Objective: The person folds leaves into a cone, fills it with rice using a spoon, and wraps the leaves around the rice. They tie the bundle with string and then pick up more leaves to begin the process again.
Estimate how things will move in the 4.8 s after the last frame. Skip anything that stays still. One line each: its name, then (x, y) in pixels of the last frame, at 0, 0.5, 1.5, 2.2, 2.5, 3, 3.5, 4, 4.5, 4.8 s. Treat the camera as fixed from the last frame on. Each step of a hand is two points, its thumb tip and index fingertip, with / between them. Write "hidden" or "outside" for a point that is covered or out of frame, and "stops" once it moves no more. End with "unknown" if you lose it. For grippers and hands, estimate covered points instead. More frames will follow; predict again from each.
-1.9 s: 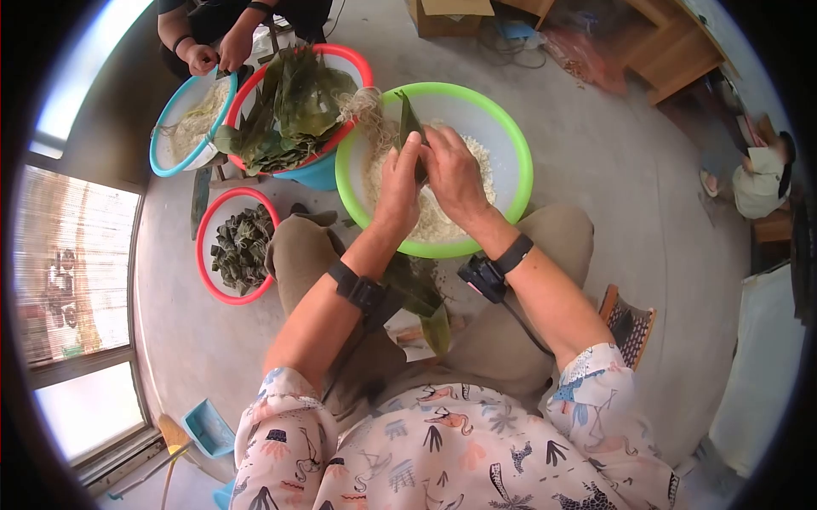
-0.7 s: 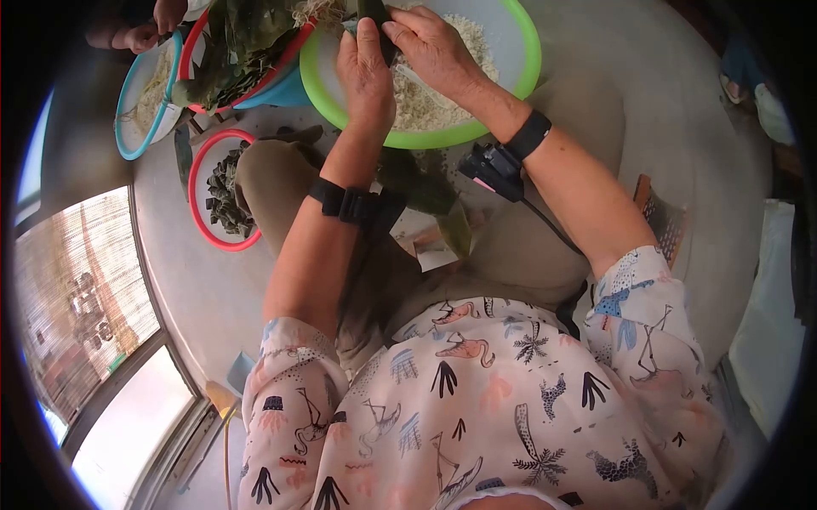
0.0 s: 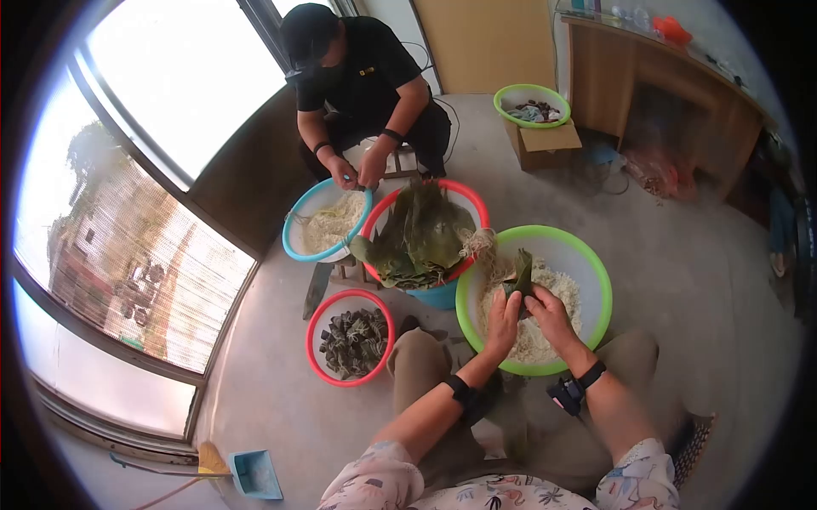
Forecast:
right hand: (528, 299)/(519, 285) (534, 291)/(525, 280) (532, 292)/(523, 289) (532, 291)/(521, 289) (544, 281)/(524, 292) (541, 284)/(522, 295) (531, 288)/(516, 295) stops

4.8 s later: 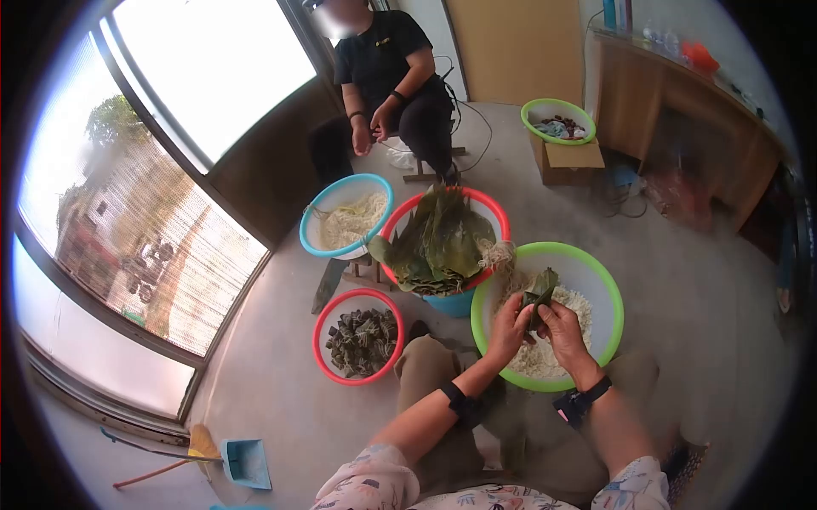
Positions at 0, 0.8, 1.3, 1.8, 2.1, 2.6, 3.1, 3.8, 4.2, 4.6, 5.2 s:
folded green bamboo leaves: (539, 296) (538, 301) (539, 303) (541, 307) (543, 302) (527, 302) (518, 300) (520, 294) (520, 293) (526, 290) (530, 291)
left hand: (530, 304)/(532, 297) (528, 310)/(524, 305) (527, 310)/(524, 306) (527, 304)/(530, 304) (538, 310)/(529, 302) (516, 301)/(524, 302) (500, 297)/(515, 299) (497, 296)/(512, 294) (500, 297)/(512, 296) (507, 298)/(514, 298) (527, 303)/(520, 299)
right hand: (542, 306)/(534, 308) (541, 309)/(534, 312) (539, 311)/(534, 313) (539, 310)/(539, 317) (539, 309)/(537, 313) (550, 301)/(543, 301) (546, 309)/(545, 309) (535, 312)/(533, 315) stops

